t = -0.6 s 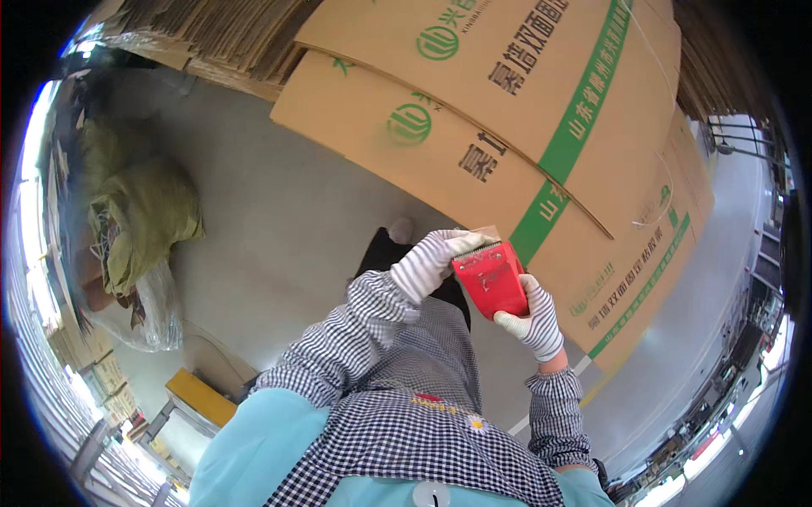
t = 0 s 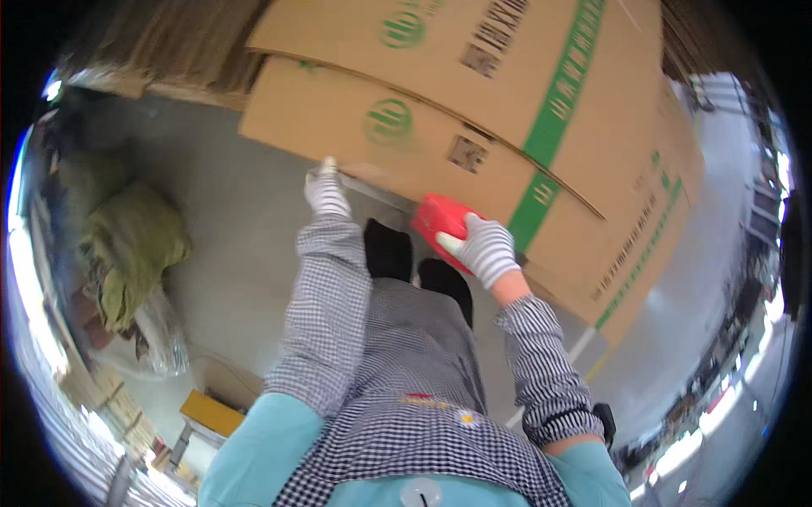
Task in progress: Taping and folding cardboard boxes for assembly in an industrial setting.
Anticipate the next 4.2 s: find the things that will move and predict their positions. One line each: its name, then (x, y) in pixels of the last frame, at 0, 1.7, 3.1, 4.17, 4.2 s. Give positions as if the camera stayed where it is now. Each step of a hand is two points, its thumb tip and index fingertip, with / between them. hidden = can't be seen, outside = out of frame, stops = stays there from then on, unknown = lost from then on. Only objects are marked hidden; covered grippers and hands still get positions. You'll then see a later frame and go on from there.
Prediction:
red tape dispenser: (444, 228) (592, 336) (425, 248) (589, 267) (583, 254)
left hand: (332, 157)/(314, 159) (547, 265)/(546, 267) (303, 169)/(288, 154) (326, 178)/(324, 166) (370, 184)/(356, 169)
right hand: (444, 242)/(475, 234) (590, 340)/(595, 339) (420, 254)/(452, 243) (566, 294)/(588, 291) (564, 278)/(586, 276)

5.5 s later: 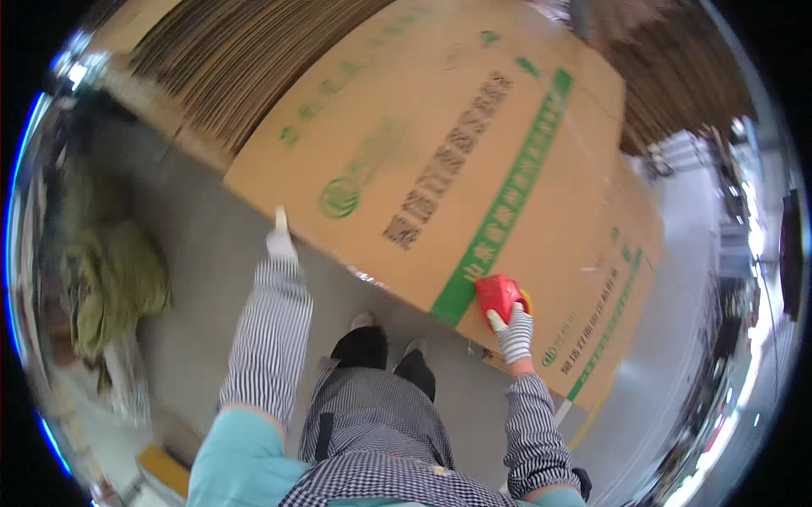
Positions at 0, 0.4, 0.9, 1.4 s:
red tape dispenser: (501, 299) (482, 375) (495, 402) (497, 407)
flattened cardboard box with green print: (457, 158) (466, 132) (472, 119) (469, 129)
left hand: (284, 210)/(297, 215) (365, 283)/(372, 286) (338, 247)/(347, 249) (326, 231)/(341, 234)
right hand: (491, 313)/(513, 310) (489, 378)/(484, 369) (510, 405)/(500, 396) (511, 410)/(497, 402)

